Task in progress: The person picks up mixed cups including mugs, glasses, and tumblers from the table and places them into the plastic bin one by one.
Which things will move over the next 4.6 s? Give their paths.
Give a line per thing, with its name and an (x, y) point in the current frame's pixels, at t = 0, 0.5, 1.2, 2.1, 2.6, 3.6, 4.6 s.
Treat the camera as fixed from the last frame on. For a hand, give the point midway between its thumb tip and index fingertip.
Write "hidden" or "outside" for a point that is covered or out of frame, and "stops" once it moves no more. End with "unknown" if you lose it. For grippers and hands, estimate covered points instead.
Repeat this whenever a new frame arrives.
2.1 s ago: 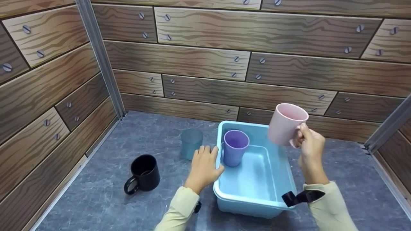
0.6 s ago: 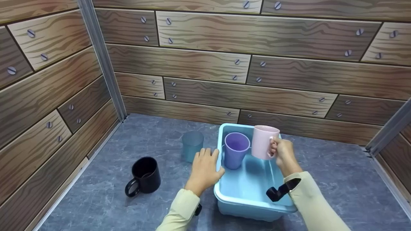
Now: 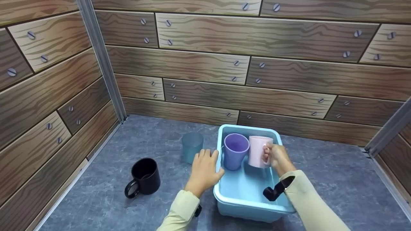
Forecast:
pink mug: (259, 151) (258, 157) stops
right hand: (269, 148) (267, 152) (266, 156) (265, 165) (262, 166) (265, 165) (276, 154)

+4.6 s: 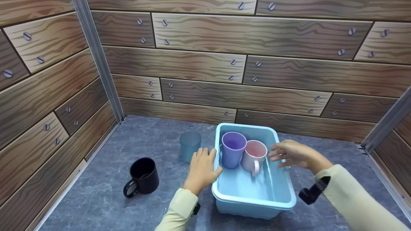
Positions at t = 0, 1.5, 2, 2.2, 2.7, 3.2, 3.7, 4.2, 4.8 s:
left hand: (224, 160) (224, 160) (224, 160) (224, 160) (223, 159) (224, 158) (217, 157) (212, 152) (203, 147)
right hand: (273, 151) (290, 170) stops

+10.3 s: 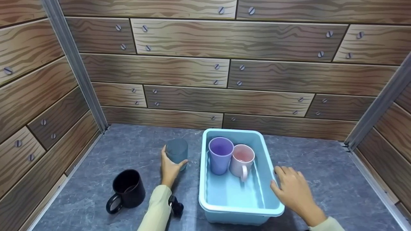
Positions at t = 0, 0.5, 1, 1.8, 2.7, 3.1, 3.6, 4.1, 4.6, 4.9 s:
translucent teal tumbler: (177, 154) (177, 154) (176, 154) (176, 150) (182, 144) (183, 142) (191, 140) (202, 139) (214, 142) (221, 144)
left hand: (183, 155) (183, 155) (182, 155) (182, 150) (189, 143) (190, 141) (198, 139) (209, 137) (221, 139) (227, 141)

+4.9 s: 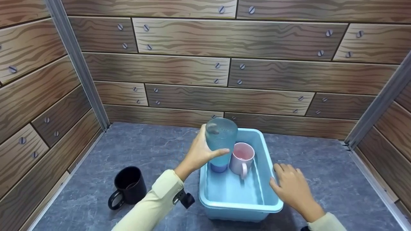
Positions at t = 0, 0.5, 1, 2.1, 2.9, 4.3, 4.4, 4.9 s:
translucent teal tumbler: (221, 142) (234, 147) (242, 150) (249, 155) (252, 161) (251, 174) (251, 175) (253, 180)
left hand: (227, 139) (239, 143) (246, 145) (256, 151) (259, 156) (256, 169) (256, 169) (259, 172)

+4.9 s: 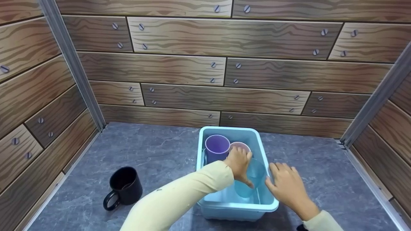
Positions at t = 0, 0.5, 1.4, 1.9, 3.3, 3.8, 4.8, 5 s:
left hand: (255, 171) (254, 179) (250, 179) (248, 171) (248, 150) (233, 155) (194, 155) (185, 157)

